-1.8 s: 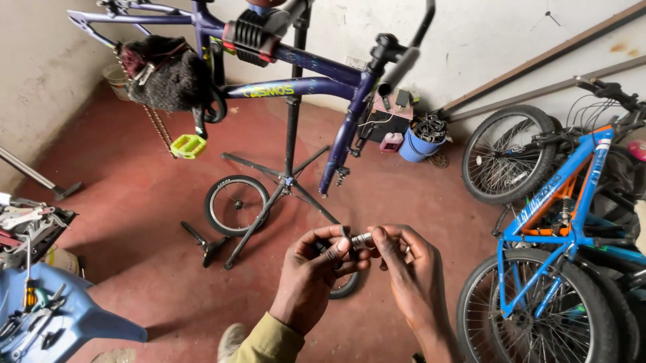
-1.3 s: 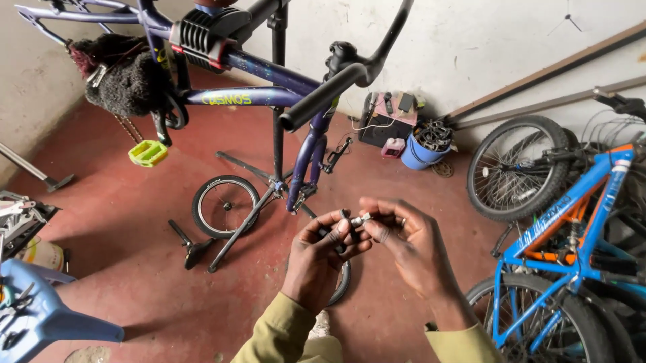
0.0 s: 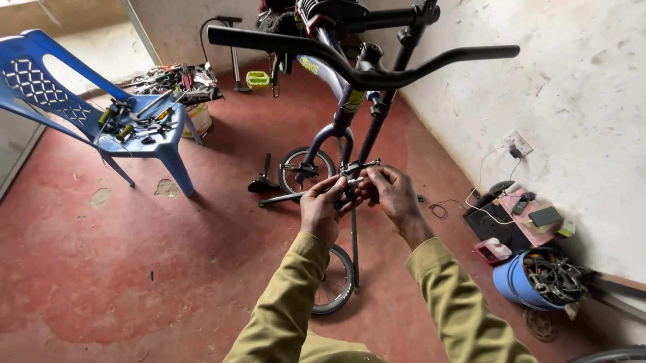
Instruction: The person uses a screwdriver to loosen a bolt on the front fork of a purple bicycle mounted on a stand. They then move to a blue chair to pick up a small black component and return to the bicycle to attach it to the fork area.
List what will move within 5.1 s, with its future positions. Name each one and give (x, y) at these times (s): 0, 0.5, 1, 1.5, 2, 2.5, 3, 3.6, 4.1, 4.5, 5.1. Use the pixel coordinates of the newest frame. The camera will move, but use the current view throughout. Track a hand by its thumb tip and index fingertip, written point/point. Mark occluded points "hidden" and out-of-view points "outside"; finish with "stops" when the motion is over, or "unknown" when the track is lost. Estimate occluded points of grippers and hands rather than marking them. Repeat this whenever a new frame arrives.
black brake pad with threaded metal post: (347, 189) (341, 177) (352, 174) (354, 173) (343, 168) (345, 166) (338, 175) (338, 174) (343, 169) stops
small metal nut and washers: (358, 180) (350, 173) (359, 168) (362, 165) (365, 157) (365, 161) (359, 167) hidden hidden hidden hidden
left hand: (347, 176)/(343, 175) (338, 166)/(337, 167) (353, 164)/(347, 162) (353, 163)/(349, 160) (335, 158)/(336, 156) (340, 161)/(342, 153) (336, 149)/(344, 162) (332, 152)/(331, 166) (344, 159)/(338, 155) (336, 161)/(332, 157) (338, 156)/(333, 157)
right hand: (369, 169)/(361, 172) (355, 173)/(359, 161) (356, 173)/(354, 160) (361, 170)/(357, 159) (367, 156)/(361, 150) (366, 158)/(360, 153) (364, 161)/(358, 155) (341, 162)/(341, 173) (364, 156)/(355, 176) (375, 165)/(369, 168) (366, 161)/(360, 159)

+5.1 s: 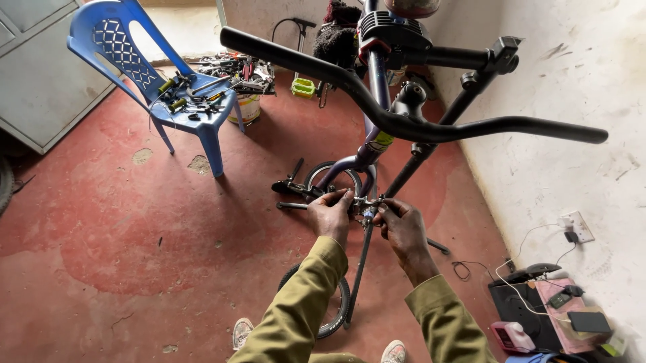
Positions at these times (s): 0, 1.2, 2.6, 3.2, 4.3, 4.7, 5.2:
left hand: (353, 191)/(347, 190) (368, 210)/(356, 185) (370, 204)/(351, 186) (370, 205)/(352, 186) (367, 203)/(353, 185) (360, 199)/(355, 186) (360, 200)/(355, 187)
right hand: (379, 207)/(375, 202) (379, 205)/(373, 200) (417, 211)/(399, 192) (417, 199)/(400, 199) (373, 199)/(372, 200) stops

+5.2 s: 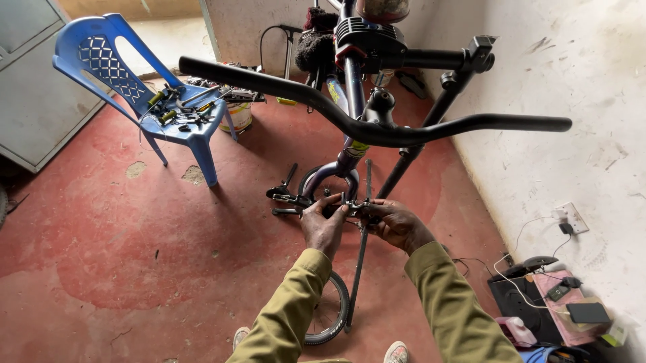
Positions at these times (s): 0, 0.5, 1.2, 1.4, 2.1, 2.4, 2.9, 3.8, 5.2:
left hand: (346, 207)/(341, 194) (351, 206)/(352, 192) (360, 209)/(360, 199) stops
right hand: (360, 207)/(359, 208) (358, 202)/(356, 204) (373, 209)/(359, 201) (384, 213)/(367, 198) (368, 199)/(359, 197) (365, 205)/(358, 196) (364, 205)/(362, 200) (375, 213)/(367, 204) (375, 202)/(368, 204)

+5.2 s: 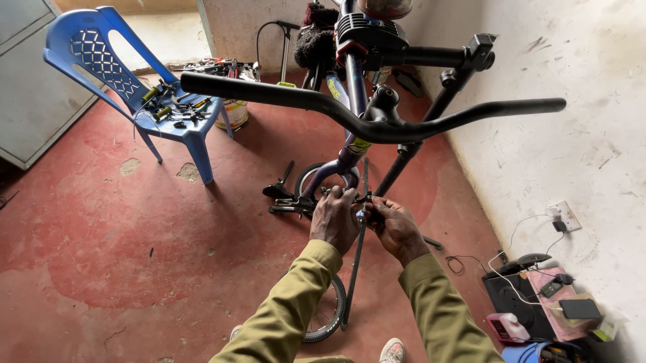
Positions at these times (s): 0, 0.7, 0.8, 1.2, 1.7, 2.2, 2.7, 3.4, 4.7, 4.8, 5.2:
small metal nut and washers: hidden hidden hidden hidden (380, 214) (391, 197) (385, 195) hidden hidden hidden hidden
left hand: (359, 204)/(359, 198) (359, 205)/(361, 199) (360, 205)/(361, 199) (358, 206)/(361, 200) (357, 206)/(358, 198) (358, 205)/(356, 199) (360, 205)/(358, 199) (358, 205)/(359, 198) (348, 197)/(338, 185) (346, 197)/(340, 192) (349, 196)/(344, 192)
right hand: (375, 198)/(369, 200) (365, 200)/(359, 195) (364, 200)/(357, 195) (363, 201)/(361, 199) (377, 204)/(371, 200) (399, 185)/(383, 192) (391, 192)/(380, 187) (364, 200)/(361, 194) (360, 203)/(359, 194) (361, 203)/(358, 194) (364, 197)/(358, 208)

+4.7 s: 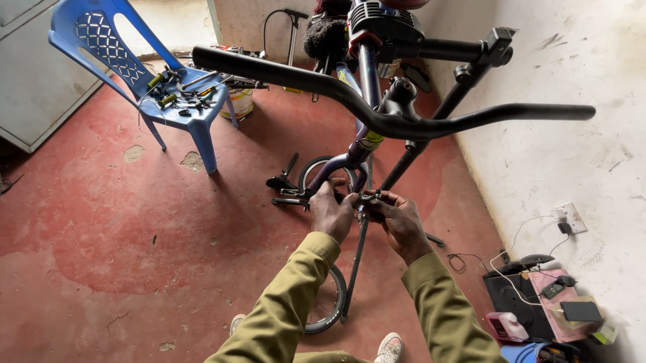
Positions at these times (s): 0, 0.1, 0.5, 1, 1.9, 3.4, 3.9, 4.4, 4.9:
black brake pad with threaded metal post: hidden hidden hidden hidden hidden hidden (342, 212) (284, 245) (198, 263)
small metal nut and washers: hidden hidden hidden hidden hidden hidden (372, 249) (315, 244) (227, 250)
left hand: (354, 193)/(344, 181) (353, 193)/(346, 187) (355, 192)/(351, 187) (355, 192)/(350, 186) (356, 193)/(349, 188) (360, 191)/(351, 193) (350, 199)/(347, 206) (285, 233)/(289, 238) (192, 249)/(199, 249)
right hand: (367, 200)/(366, 191) (368, 199)/(365, 191) (371, 193)/(364, 205) (372, 192)/(365, 197) (370, 196)/(368, 198) (375, 199)/(370, 204) (377, 243)/(369, 239) (321, 240)/(308, 234) (223, 245)/(214, 242)

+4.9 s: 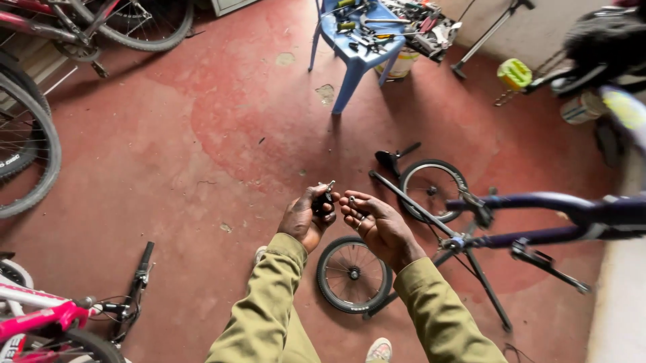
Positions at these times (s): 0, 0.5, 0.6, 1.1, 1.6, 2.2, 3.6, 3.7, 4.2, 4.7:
black brake pad with threaded metal post: (323, 202) (293, 145) (295, 138) (317, 129) (313, 134) (320, 145) (333, 116) (333, 109) (341, 93) (349, 171)
small metal nut and washers: (355, 208) (309, 154) (309, 148) (337, 136) (334, 151) hidden (345, 125) (349, 118) (365, 103) (375, 204)
left hand: (327, 186)/(330, 189) (298, 133)/(300, 138) (298, 128)/(299, 132) (322, 122)/(324, 125) (317, 128)/(318, 131) (322, 140)/(323, 142) (338, 110)/(340, 113) (338, 102)/(339, 105) (346, 81)/(349, 87) (359, 156)/(367, 168)
right hand: (356, 202)/(347, 192) (311, 138)/(305, 139) (310, 134)/(307, 136) (335, 126)/(333, 125) (335, 142)/(334, 140) (341, 157)/(340, 156) (350, 117)/(348, 114) (353, 111)/(351, 107) (375, 100)/(366, 89) (385, 196)/(376, 179)

